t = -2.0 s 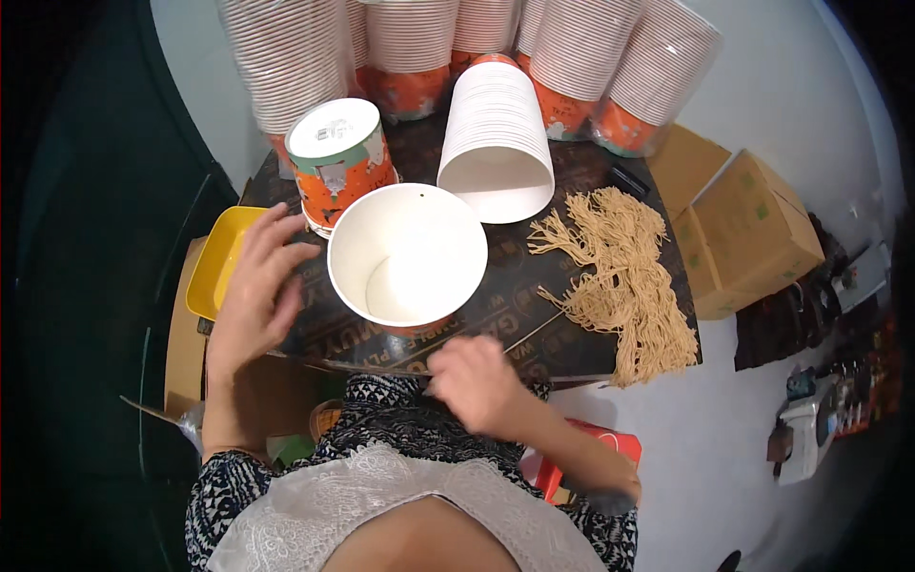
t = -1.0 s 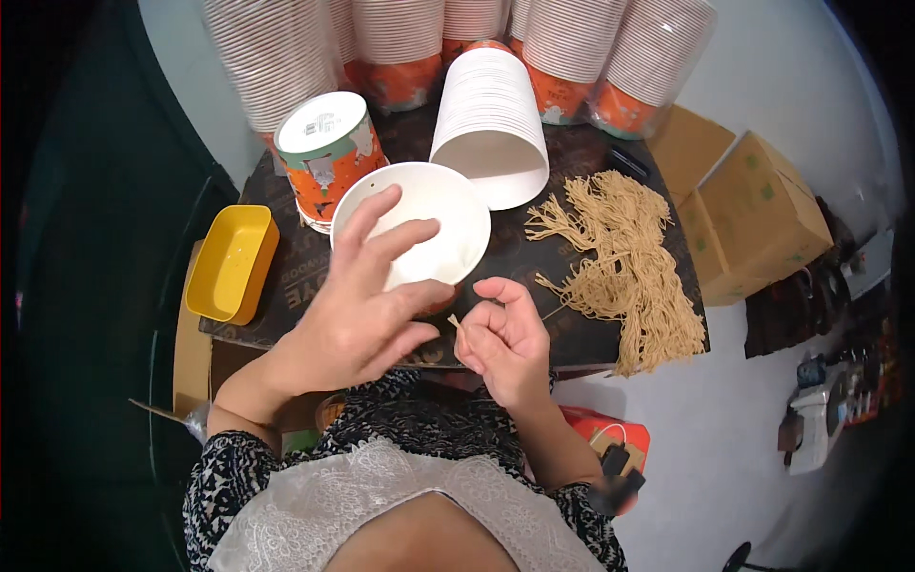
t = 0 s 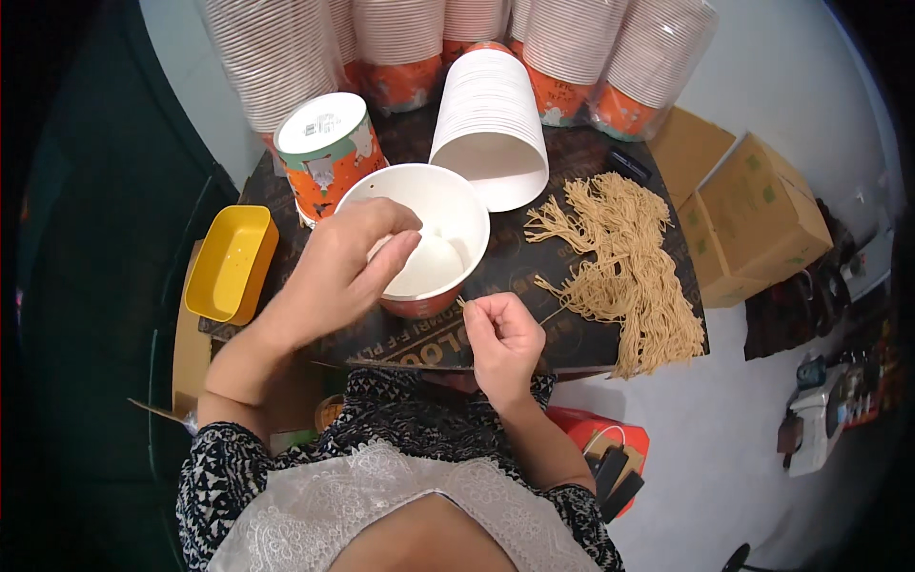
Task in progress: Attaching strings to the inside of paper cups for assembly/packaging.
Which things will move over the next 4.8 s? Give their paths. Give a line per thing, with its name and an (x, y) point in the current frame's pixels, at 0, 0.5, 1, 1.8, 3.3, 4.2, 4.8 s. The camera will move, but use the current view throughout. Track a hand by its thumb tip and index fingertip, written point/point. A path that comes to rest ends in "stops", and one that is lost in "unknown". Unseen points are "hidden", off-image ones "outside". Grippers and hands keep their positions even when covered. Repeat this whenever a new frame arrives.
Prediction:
single piece of tan twine: (466, 306) (468, 307) (461, 326) (464, 294) (454, 275) (482, 265) (464, 272)
left hand: (407, 239)/(407, 242) (431, 282)/(445, 255) (443, 326)/(437, 316) (439, 268)/(451, 262) (439, 262)/(433, 269) (459, 266)/(458, 266) (465, 255)/(459, 260)
right hand: (465, 306)/(468, 314) (471, 305)/(473, 312) (459, 323)/(459, 325) (464, 299)/(468, 305) (460, 297)/(455, 292) (478, 268)/(471, 279) (469, 301)/(471, 290)

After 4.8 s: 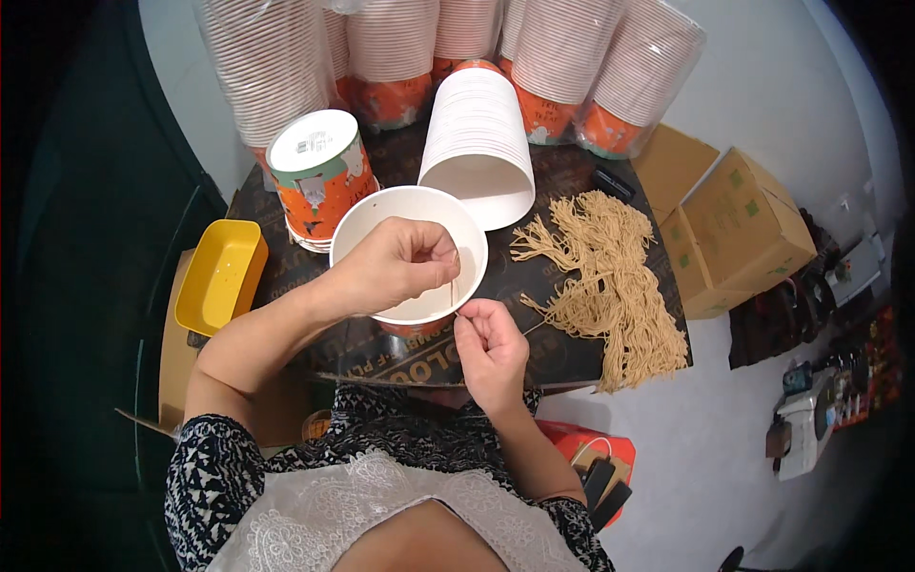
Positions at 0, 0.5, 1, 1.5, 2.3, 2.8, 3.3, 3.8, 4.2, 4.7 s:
single piece of tan twine: (453, 293) (452, 304) (472, 294) (468, 274) (465, 285) (465, 289) (464, 291) (465, 294) (468, 311) (469, 305)
left hand: (455, 277)/(449, 281) (465, 291)/(465, 289) (464, 306)/(459, 300) (460, 296)/(452, 296) (452, 300)/(448, 291) (450, 300)/(436, 289) (448, 292)/(439, 281) (435, 272)/(429, 268) (445, 326)/(444, 313) (460, 305)/(459, 293)
right hand: (457, 321)/(459, 310) (468, 317)/(464, 308) (494, 280)/(471, 280) (480, 304)/(483, 284) (473, 295)/(470, 276) (467, 295)/(455, 273) (461, 310)/(466, 303) (467, 325)/(467, 319) (472, 304)/(480, 302) (461, 316)/(464, 316)

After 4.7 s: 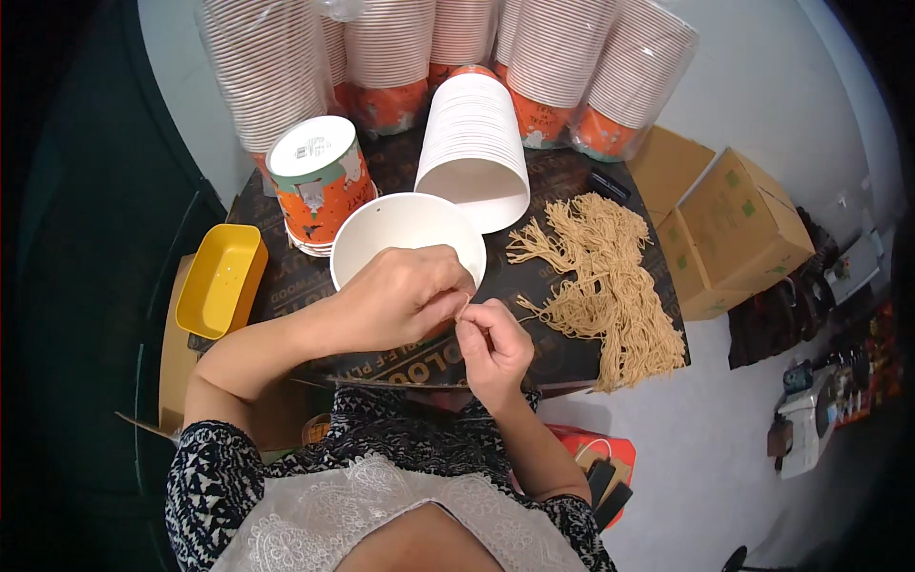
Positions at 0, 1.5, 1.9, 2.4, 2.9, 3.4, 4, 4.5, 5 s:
orange paper bucket with white interior: (409, 262) (405, 262) (416, 270) (363, 263) (428, 246) (428, 251) (428, 251) (415, 270) (414, 273)
single piece of tan twine: (466, 305) (463, 334) (494, 317) (466, 275) (507, 268) (506, 300) (493, 283) (488, 270) (485, 272)
left hand: (457, 305)/(456, 293) (392, 305)/(396, 304) (320, 267)/(346, 257) (411, 323)/(408, 300) (466, 347)/(488, 303) (454, 392)/(443, 391) (379, 308)/(383, 287) (384, 334)/(384, 327) (393, 314)/(388, 310)
right hand: (459, 316)/(461, 316) (488, 344)/(488, 341) (525, 317)/(520, 316) (527, 353)/(514, 343) (602, 351)/(558, 303) (503, 340)/(503, 309) (462, 361)/(462, 355) (464, 343)/(466, 345) (447, 345)/(455, 347)

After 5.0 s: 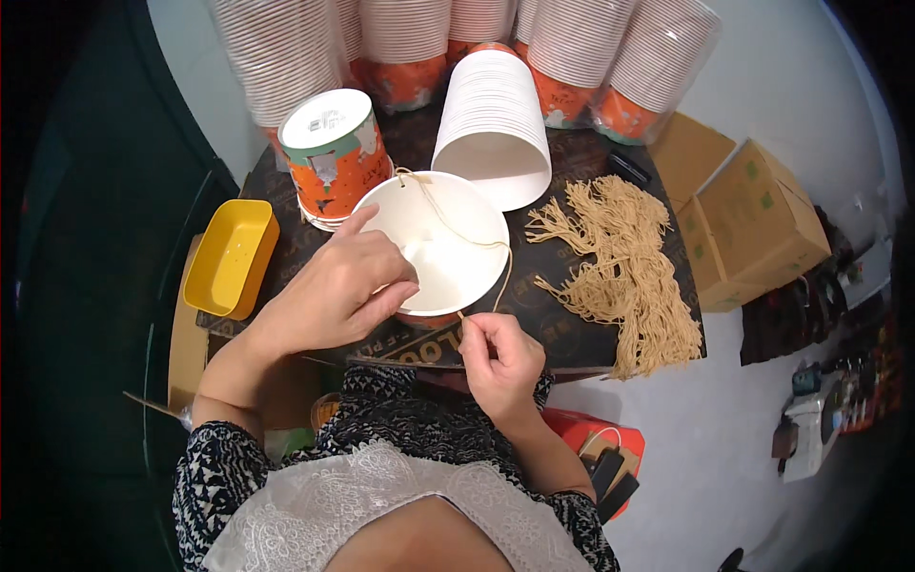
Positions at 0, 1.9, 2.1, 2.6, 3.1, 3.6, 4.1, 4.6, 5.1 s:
single piece of tan twine: (503, 249) (481, 261) (481, 245) (445, 262) (436, 256) (441, 260) (440, 261) (413, 271) (408, 265)
left hand: (406, 290)/(401, 286) (456, 274)/(447, 287) (460, 291)/(461, 289) (460, 299)/(474, 295) (467, 300)/(468, 288) (468, 296)/(465, 287) (466, 298)/(462, 291) (452, 300)/(453, 289) (452, 301)/(445, 290)
right hand: (462, 324)/(470, 326) (490, 318)/(492, 291) (486, 322)/(489, 268) (494, 286)/(484, 249) (488, 299)/(489, 273) (480, 293)/(486, 285) (481, 301)/(484, 291) (478, 294)/(474, 266) (476, 301)/(480, 296)

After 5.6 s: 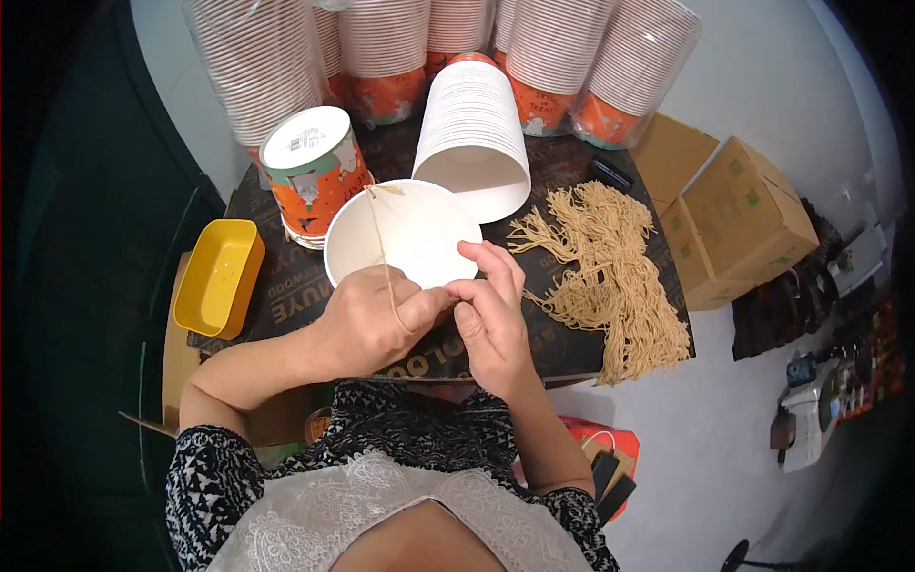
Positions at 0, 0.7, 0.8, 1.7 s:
single piece of tan twine: (390, 286) (424, 287) (424, 280) (402, 214)
left hand: (424, 312)/(438, 301) (419, 286)/(416, 293) (421, 276)/(418, 286) (426, 302)/(419, 292)
right hand: (454, 307)/(449, 290) (454, 339)/(459, 335) (454, 335)/(457, 331) (424, 317)/(434, 308)

